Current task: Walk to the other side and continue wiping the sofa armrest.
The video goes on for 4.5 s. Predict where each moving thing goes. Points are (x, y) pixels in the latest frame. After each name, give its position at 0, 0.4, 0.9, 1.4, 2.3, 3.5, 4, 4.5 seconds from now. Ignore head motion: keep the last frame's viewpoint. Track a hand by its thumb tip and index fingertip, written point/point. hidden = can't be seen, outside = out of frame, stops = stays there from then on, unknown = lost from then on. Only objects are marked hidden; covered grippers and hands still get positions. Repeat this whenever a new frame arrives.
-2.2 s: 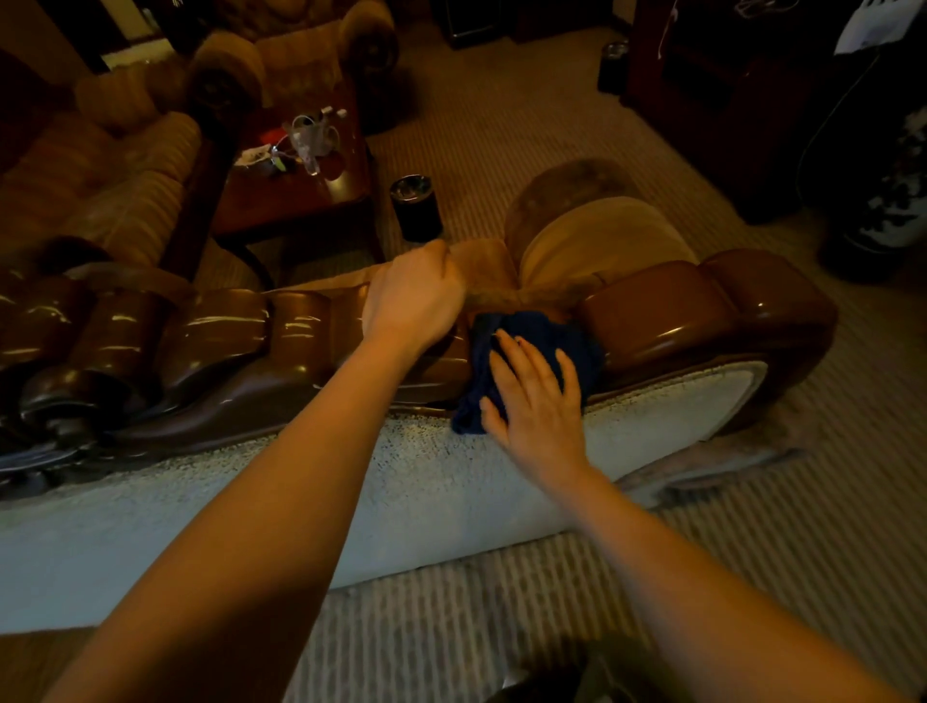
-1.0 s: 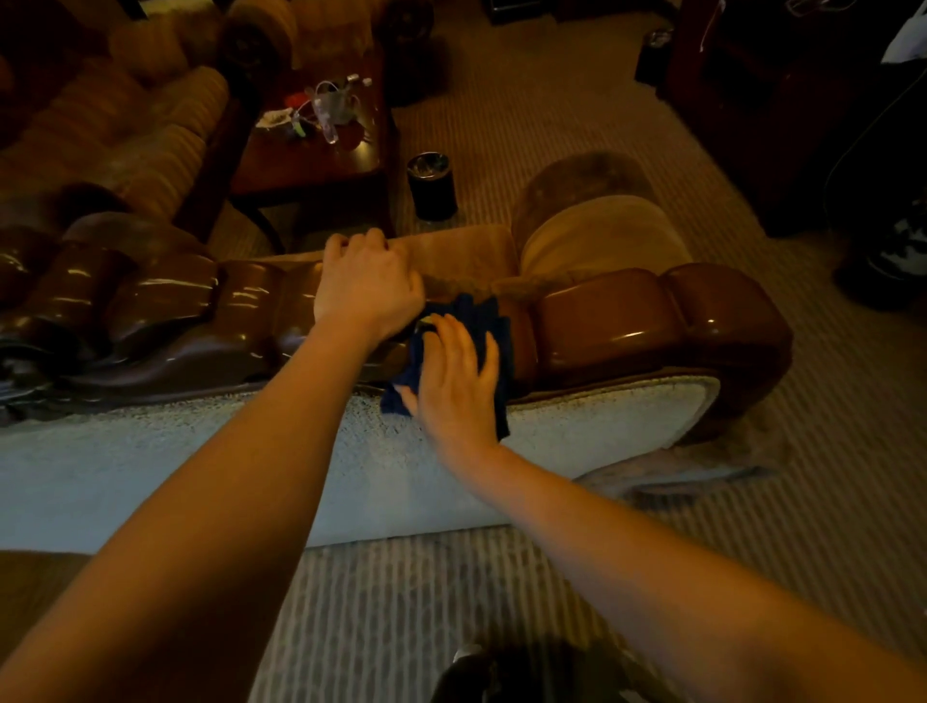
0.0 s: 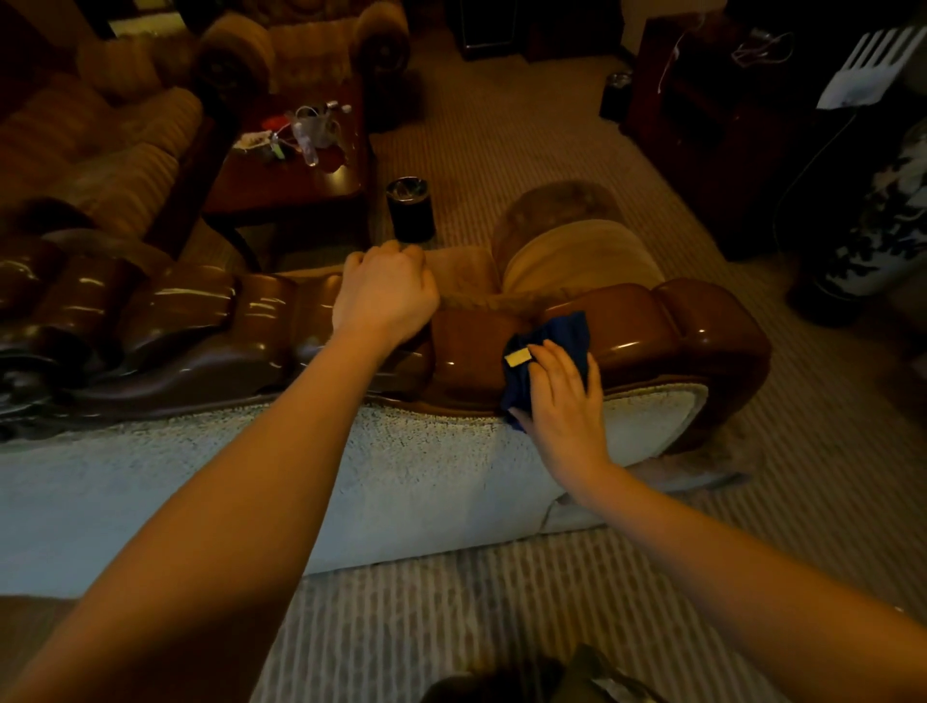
dark blue cleaning cloth: (550, 355) (450, 364) (414, 328) (410, 344) (464, 339) (520, 324) (373, 343) (379, 313)
left hand: (421, 261)/(418, 272) (338, 234)/(357, 236) (288, 250)/(294, 259) (305, 263)/(298, 275) (413, 277)/(422, 278) (427, 282)/(416, 287) (334, 325)/(338, 315) (266, 356)/(249, 336)
right hand: (519, 418)/(535, 366) (401, 387)/(422, 336) (418, 275)/(416, 295) (423, 299)/(417, 311) (420, 299)/(409, 310) (467, 311)/(507, 304) (388, 336)/(348, 311) (335, 274)/(345, 298)

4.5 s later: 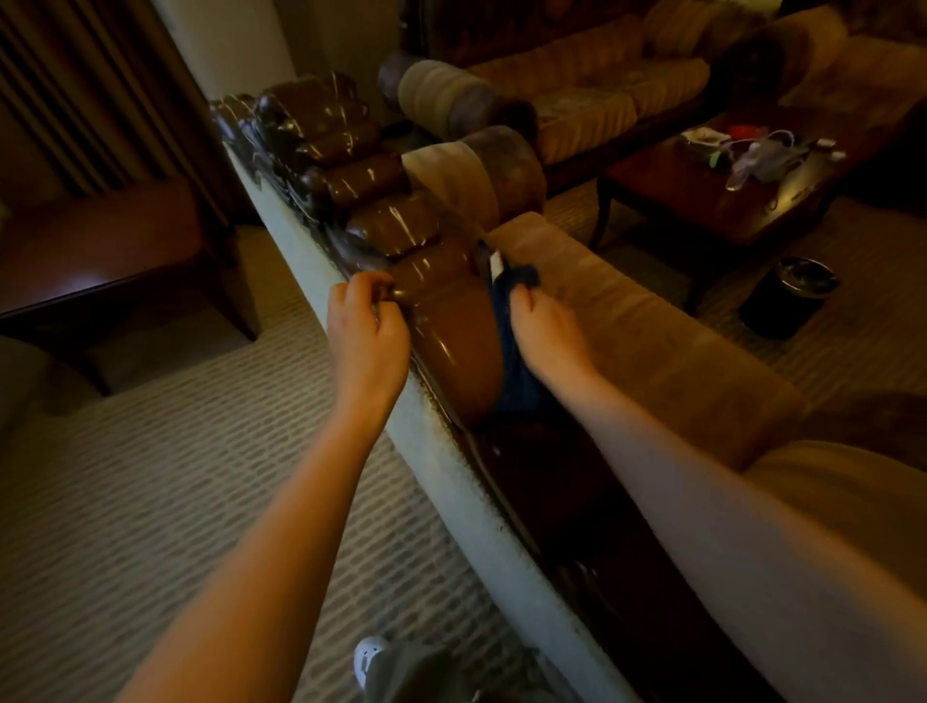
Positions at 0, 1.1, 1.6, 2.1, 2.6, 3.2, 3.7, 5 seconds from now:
dark blue cleaning cloth: (514, 348) (479, 295) (555, 366) (538, 355) (538, 344) (500, 322) (496, 322) (395, 373)
left hand: (380, 299)/(391, 277) (443, 224)/(459, 234) (443, 222)/(462, 233) (444, 223)/(461, 236) (442, 223)/(462, 234) (436, 169)/(440, 193) (451, 181)/(466, 199) (437, 271)/(477, 277)
right hand: (510, 289)/(505, 313) (492, 261)/(485, 284) (560, 350)/(556, 385) (558, 354)/(542, 384) (494, 259)/(491, 279) (429, 255)/(466, 268) (442, 241)/(468, 256) (405, 324)/(450, 361)

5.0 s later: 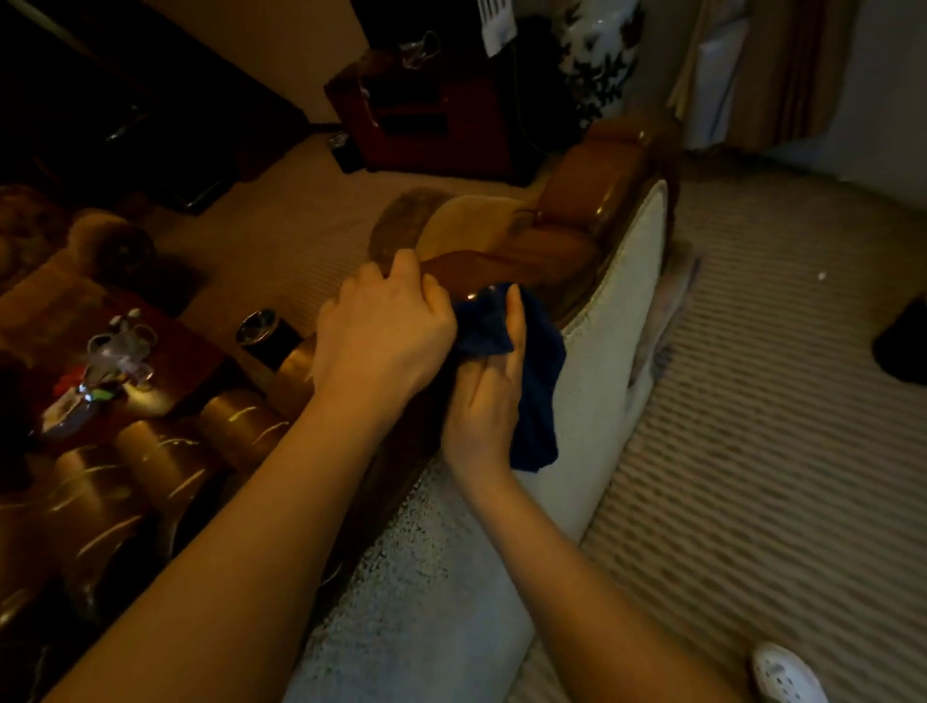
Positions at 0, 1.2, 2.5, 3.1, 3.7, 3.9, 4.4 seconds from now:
dark blue cleaning cloth: (521, 362) (525, 375) (610, 254) (439, 326) (478, 335) (502, 304) (538, 259)
left hand: (423, 269)/(413, 259) (423, 246)/(418, 266) (573, 206)/(555, 203) (358, 196)/(364, 240) (388, 231)/(375, 233) (415, 210)/(408, 229) (442, 226)/(443, 250)
right hand: (469, 347)/(492, 309) (445, 343)/(450, 286) (663, 163)/(644, 168) (424, 303)/(419, 325) (401, 277)/(398, 282) (461, 246)/(459, 259) (518, 213)/(521, 234)

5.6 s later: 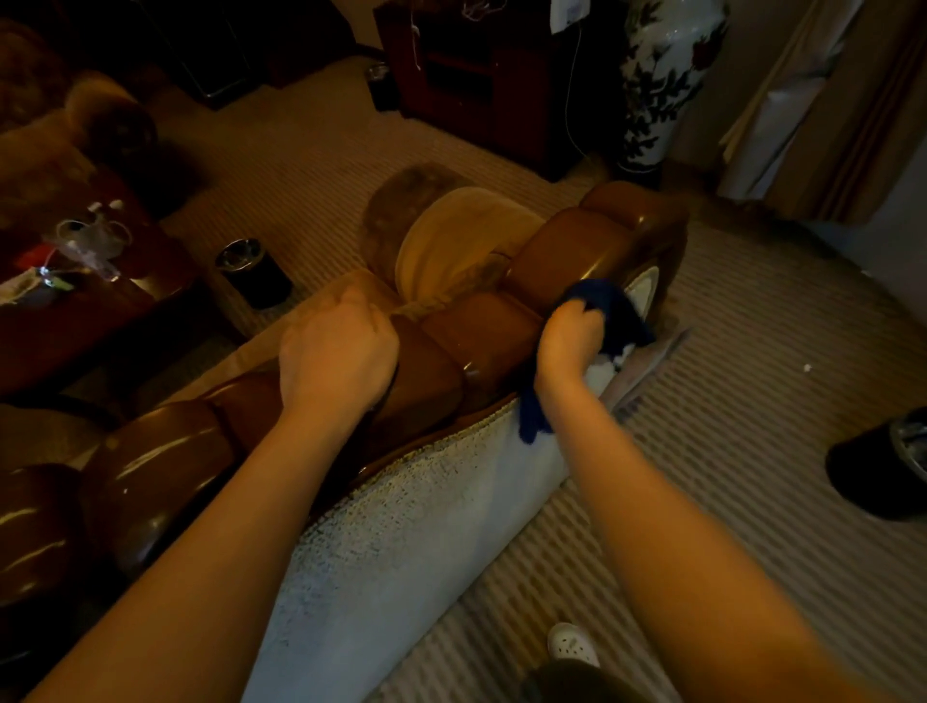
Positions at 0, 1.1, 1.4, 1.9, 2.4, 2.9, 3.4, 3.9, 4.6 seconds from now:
dark blue cleaning cloth: (594, 333) (445, 329) (351, 327) (380, 331) (275, 415) (233, 434) (207, 477) (239, 419) (75, 531)
left hand: (367, 296)/(363, 314) (115, 390)/(119, 413) (122, 386)/(127, 407) (128, 385)/(129, 401) outside outside outside outside outside
right hand: (579, 307)/(574, 312) (335, 309)/(354, 343) (147, 379)/(189, 396) (332, 299)/(366, 322) (84, 491)/(106, 479) (96, 509)/(100, 459) (75, 494)/(90, 449) (87, 420)/(118, 445) outside

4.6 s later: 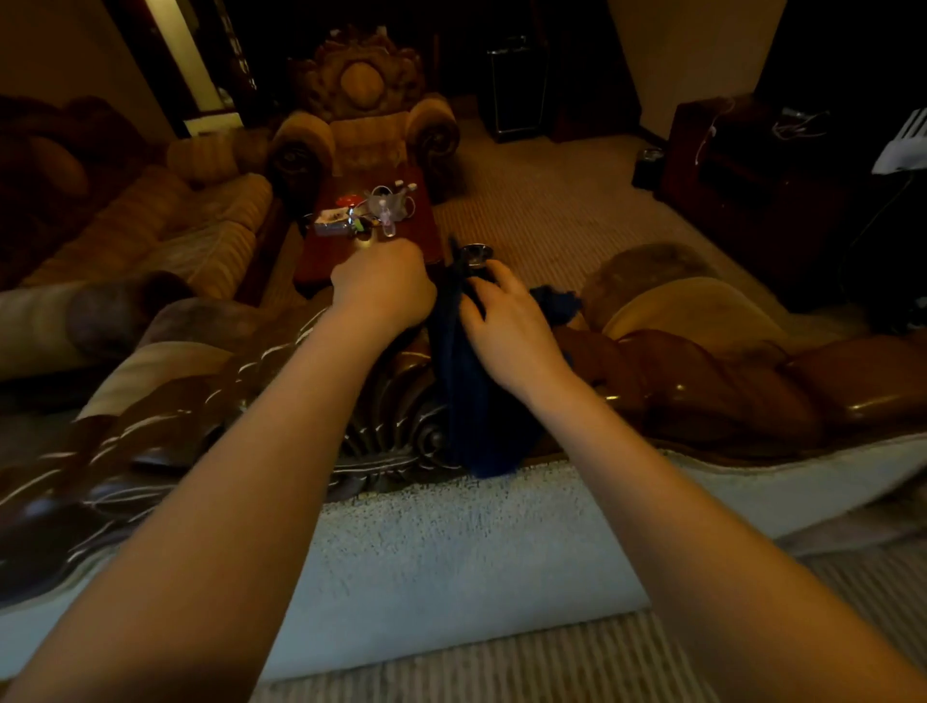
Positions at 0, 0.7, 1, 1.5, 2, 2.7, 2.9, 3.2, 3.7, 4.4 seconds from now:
dark blue cleaning cloth: (478, 370) (507, 400) (467, 390) (469, 383) (486, 395) (549, 374) (579, 381) (546, 371) (597, 379) (532, 461)
left hand: (412, 278)/(409, 274) (374, 264)/(384, 272) (350, 250)/(375, 254) (325, 237)/(356, 241) (333, 237)/(361, 247) (361, 260)/(366, 266) (362, 263)/(369, 268) (363, 266)/(372, 274) (377, 258)/(386, 291) (469, 280)/(426, 323)
right hand: (462, 292)/(459, 296) (442, 284)/(446, 324) (431, 293)/(426, 315) (399, 282)/(388, 291) (443, 304)/(438, 303) (437, 290)/(431, 316) (499, 294)/(510, 333) (543, 319)/(528, 343) (561, 392)/(576, 399) (461, 442)/(463, 438)

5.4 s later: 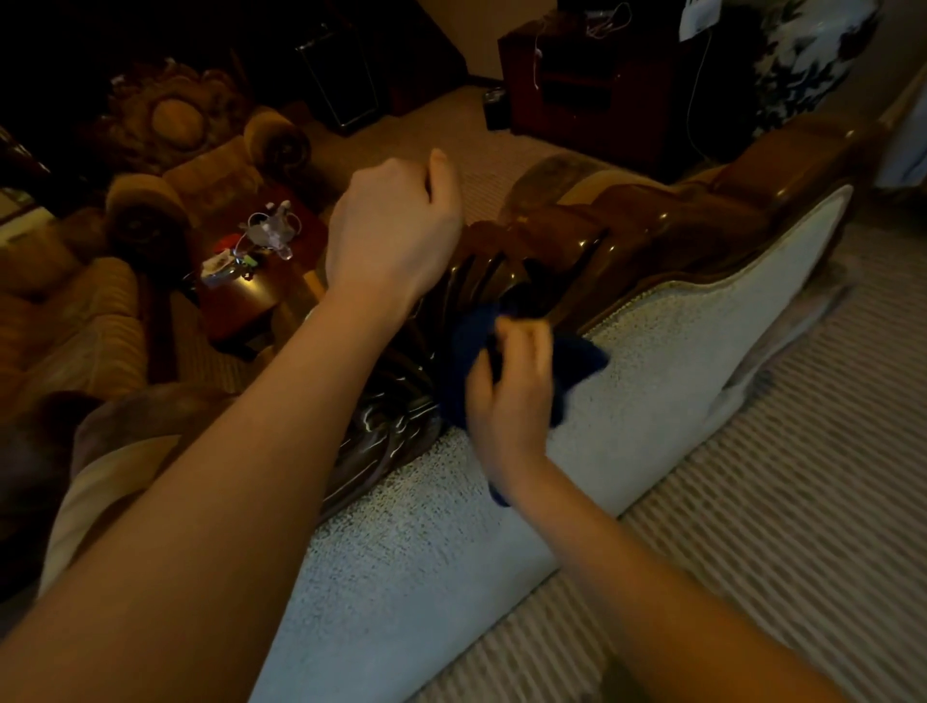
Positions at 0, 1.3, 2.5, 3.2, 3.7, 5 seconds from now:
dark blue cleaning cloth: (507, 370) (505, 383) (481, 281) (459, 426) (463, 445) (541, 398)
left hand: (437, 140)/(445, 225) (388, 131)/(425, 197) (385, 131)/(423, 208) (401, 138)/(425, 216) (394, 142)/(420, 216) (390, 138)/(415, 216)
right hand: (485, 346)/(484, 333) (445, 394)/(447, 391) (446, 243)/(450, 230) (372, 443)/(373, 426) (399, 456)/(389, 447) (540, 360)/(539, 348)

